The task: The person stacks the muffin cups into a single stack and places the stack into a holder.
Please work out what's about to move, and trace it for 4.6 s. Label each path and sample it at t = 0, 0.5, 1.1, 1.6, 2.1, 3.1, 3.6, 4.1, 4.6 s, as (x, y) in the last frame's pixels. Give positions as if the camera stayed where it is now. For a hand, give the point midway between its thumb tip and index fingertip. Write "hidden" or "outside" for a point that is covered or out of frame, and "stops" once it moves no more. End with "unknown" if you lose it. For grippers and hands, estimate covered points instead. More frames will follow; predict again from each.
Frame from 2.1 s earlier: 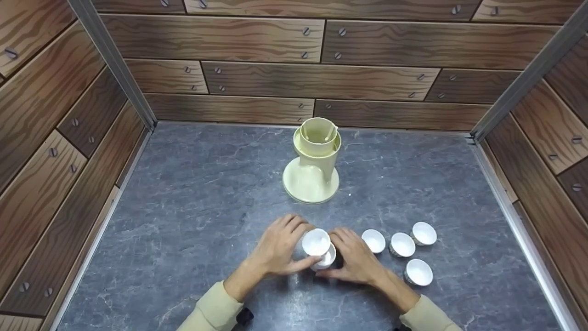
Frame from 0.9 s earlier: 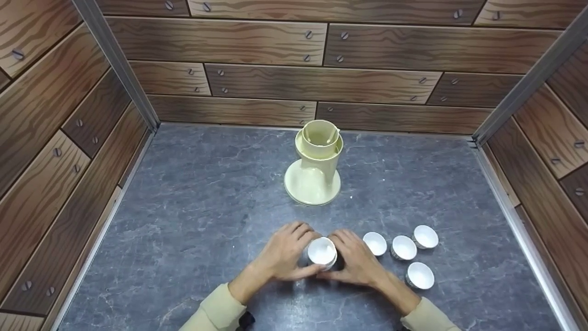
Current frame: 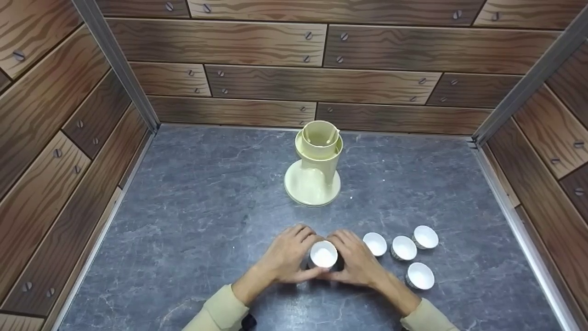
right hand: (327, 260) (327, 261) (330, 262) (338, 262) (350, 257) (372, 245) (375, 244) stops

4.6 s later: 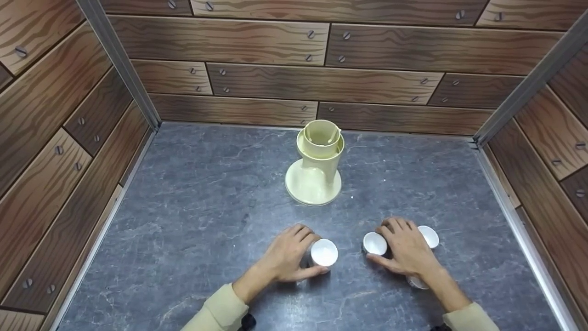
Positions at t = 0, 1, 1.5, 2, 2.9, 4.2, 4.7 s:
small white muffin cup: (374, 245) (375, 244) (373, 243) (369, 243) (361, 243) (346, 246) (340, 247)
right hand: (378, 245) (378, 246) (376, 246) (373, 245) (364, 246) (350, 248) (344, 249)

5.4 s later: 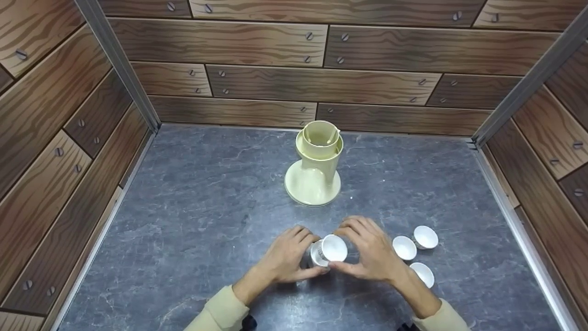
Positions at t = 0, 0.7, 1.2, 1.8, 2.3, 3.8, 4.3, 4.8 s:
right hand: (338, 251) (332, 252) (330, 253) (329, 255) (328, 255) (352, 251) (371, 250) (384, 249)

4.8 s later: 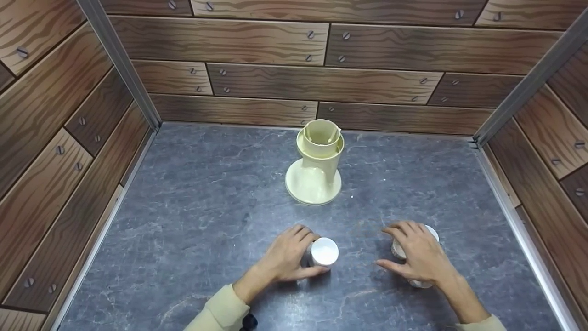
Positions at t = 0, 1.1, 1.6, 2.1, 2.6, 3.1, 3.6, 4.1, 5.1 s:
small white muffin cup: (398, 249) (398, 249) (404, 246) (405, 247) (403, 246) (399, 245) (392, 243) (386, 243) (369, 239)
right hand: (385, 247) (400, 244) (402, 244) (405, 246) (404, 245) (399, 245) (392, 244) (386, 242) (371, 238)

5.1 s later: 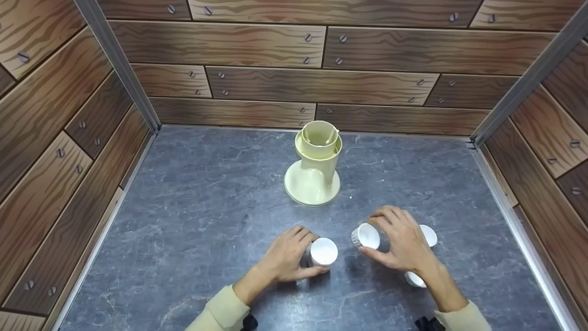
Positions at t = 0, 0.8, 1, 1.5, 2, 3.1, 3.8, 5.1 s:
small white muffin cup: (367, 237) (352, 240) (349, 241) (338, 245) (331, 248) (326, 250) stops
right hand: (369, 238) (355, 242) (352, 243) (342, 247) (335, 250) (328, 252) (326, 253) (334, 253)

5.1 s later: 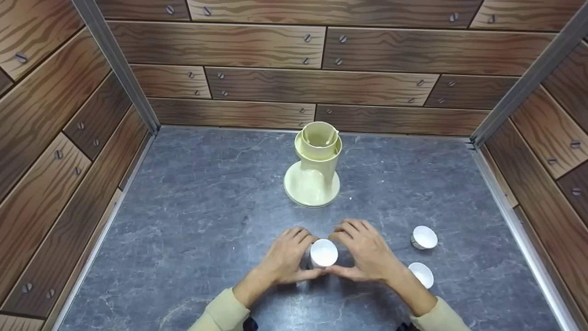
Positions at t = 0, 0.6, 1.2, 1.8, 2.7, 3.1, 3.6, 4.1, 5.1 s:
small white muffin cup: (422, 275) (422, 275) (422, 275) (422, 275) (422, 275) (422, 275) (419, 276) (416, 273) (389, 251)
right hand: (334, 255) (352, 253) (373, 254) (393, 257) (406, 264) (411, 269) (416, 276) (414, 273) (389, 252)

